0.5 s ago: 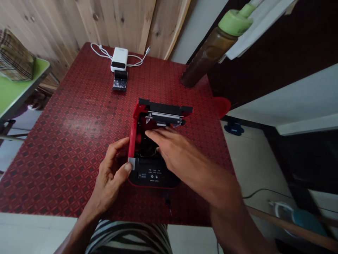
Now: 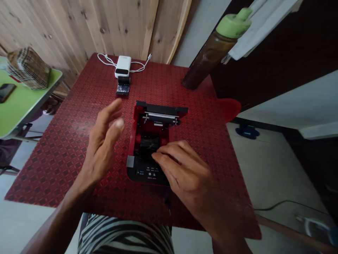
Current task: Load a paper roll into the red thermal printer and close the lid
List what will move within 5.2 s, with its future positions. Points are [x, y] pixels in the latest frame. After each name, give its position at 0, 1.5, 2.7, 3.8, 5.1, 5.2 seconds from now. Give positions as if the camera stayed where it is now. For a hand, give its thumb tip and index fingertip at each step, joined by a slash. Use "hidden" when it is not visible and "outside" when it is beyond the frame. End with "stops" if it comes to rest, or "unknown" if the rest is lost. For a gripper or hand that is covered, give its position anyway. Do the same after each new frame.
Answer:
red and black thermal printer: [153, 143] [155, 151] [155, 143] stops
black paper roll with white end: [149, 144] hidden [151, 145] [202, 142] [179, 137] [179, 137]
black paper roll with white end: hidden [179, 172] [179, 172] hidden [177, 170] [193, 174]
left hand: [123, 121]/[124, 104] [132, 156]/[130, 137] stops
right hand: [158, 157]/[150, 157] [177, 182]/[182, 166] [187, 167]/[183, 156] [189, 144]/[194, 132] [177, 174]/[171, 166] [191, 177]/[185, 164]

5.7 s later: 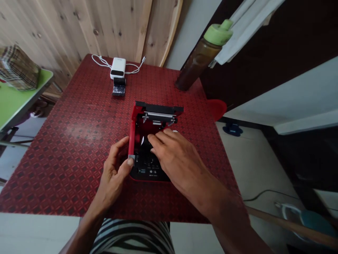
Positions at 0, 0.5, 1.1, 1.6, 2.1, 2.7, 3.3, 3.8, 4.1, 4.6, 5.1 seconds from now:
red and black thermal printer: [153, 141] [152, 141] [152, 141] [157, 147] [154, 147] [155, 148] [154, 148] [156, 141] stops
black paper roll with white end: [147, 142] [146, 143] [145, 142] [149, 147] [149, 147] [149, 147] [149, 147] [149, 147] [145, 143] [147, 140] [193, 162]
left hand: [133, 155]/[130, 138] [132, 154]/[129, 138] [131, 156]/[129, 140] [140, 111]/[139, 121] [139, 145]/[133, 128] [134, 153]/[130, 133] [135, 153]/[130, 134] [132, 155]/[129, 134] stops
right hand: [155, 147]/[147, 147] [151, 139]/[145, 143] [152, 149]/[147, 159] [160, 162]/[153, 163] [159, 161]/[157, 162] [177, 174]/[181, 158] [168, 179]/[176, 161] [181, 161]/[179, 147] [149, 142]/[142, 144] [152, 141]/[147, 142] [189, 167]/[187, 155]

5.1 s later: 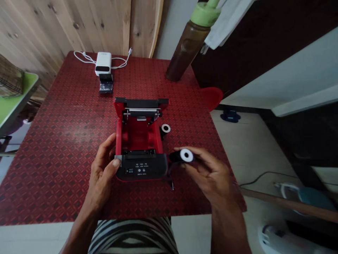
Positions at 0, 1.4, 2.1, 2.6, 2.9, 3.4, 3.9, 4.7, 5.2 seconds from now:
red and black thermal printer: [141, 140] [140, 140] [138, 139] [138, 140] [139, 140] [139, 147] [139, 146] [141, 147] [142, 140]
black paper roll with white end: [165, 131] [191, 160] [135, 140] [131, 139] [134, 141] hidden hidden hidden [139, 143]
black paper roll with white end: [184, 156] [166, 156] stops
left hand: [117, 156]/[115, 135] [118, 156]/[116, 135] [118, 157]/[116, 136] [117, 158]/[117, 138] [111, 127]/[107, 108] [121, 142]/[114, 129] [123, 145]/[119, 129] [121, 155]/[117, 136] [120, 156]/[117, 136]
right hand: [180, 161]/[178, 149] [181, 164]/[175, 140] [142, 136]/[134, 141] [150, 148]/[121, 147] [143, 150]/[136, 160] [153, 164]/[140, 166] [153, 163]/[139, 161] [154, 176]/[166, 157] [159, 176]/[169, 153]

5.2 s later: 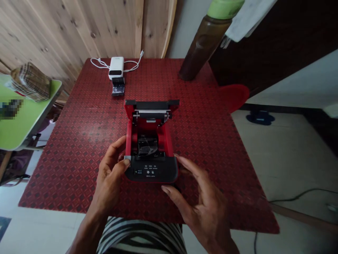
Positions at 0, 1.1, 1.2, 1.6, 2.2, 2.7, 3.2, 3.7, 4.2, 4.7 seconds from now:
black paper roll with white end: [148, 145] [169, 136] [197, 127] [178, 126] stops
black paper roll with white end: [177, 159] [177, 159] [177, 159] [177, 159] [177, 159] [204, 160] [142, 138] [145, 142] [143, 143] hidden
left hand: [130, 156]/[127, 137] [129, 158]/[127, 136] [128, 157]/[126, 137] [128, 158]/[125, 136] [130, 156]/[127, 135] [128, 157]/[127, 137] [128, 158]/[127, 137] [128, 158]/[127, 137] [124, 122]/[122, 104] [130, 143]/[121, 125]
right hand: [168, 179]/[179, 157] [169, 139]/[164, 132] [187, 132]/[193, 119] [173, 129]/[176, 124] [187, 160]/[182, 153] [201, 164]/[193, 151] [149, 140]/[145, 143] [151, 137]/[142, 140] [153, 147]/[146, 157] [161, 161]/[152, 163]

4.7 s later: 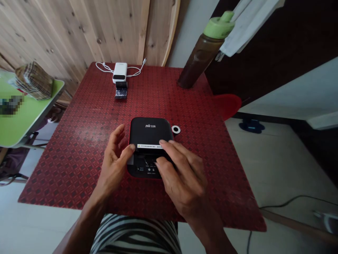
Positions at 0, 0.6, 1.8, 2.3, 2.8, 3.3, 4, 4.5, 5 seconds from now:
black paper roll with white end: [176, 130] [176, 130] [176, 130] [176, 130] [176, 130] [176, 130] [176, 130] [176, 131] [198, 145]
black paper roll with white end: hidden hidden hidden [149, 146] [144, 140] [169, 135] [177, 161] stops
left hand: [134, 142]/[126, 125] [136, 144]/[132, 130] [133, 153]/[129, 138] [132, 155]/[130, 138] stops
right hand: [163, 160]/[155, 161] [157, 163]/[152, 155] [156, 175]/[167, 157] [177, 176]/[185, 157] [150, 140]/[143, 143] [174, 140]/[166, 133] [175, 167]/[168, 153] [176, 139]/[176, 128] [190, 152]/[184, 138]

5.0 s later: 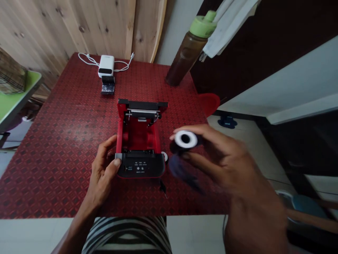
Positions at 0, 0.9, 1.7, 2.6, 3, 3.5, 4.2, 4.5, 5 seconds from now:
black paper roll with white end: [184, 141] [133, 137] [138, 142] [138, 142] [138, 142] [138, 142] [138, 142] [135, 137] [133, 135]
left hand: [119, 155]/[118, 137] [119, 156]/[118, 138] [121, 109]/[123, 119] [125, 143]/[120, 128] [121, 153]/[119, 134] [122, 151]/[120, 133] [121, 152]/[119, 133] [122, 160]/[118, 134] [126, 162]/[119, 134]
right hand: [177, 148]/[172, 135] [141, 136]/[128, 136] [146, 158]/[139, 156] [147, 162]/[142, 155] [154, 175]/[167, 156] [151, 172]/[168, 153] [166, 156]/[162, 146] [139, 135]/[131, 137] [139, 134]/[132, 132]

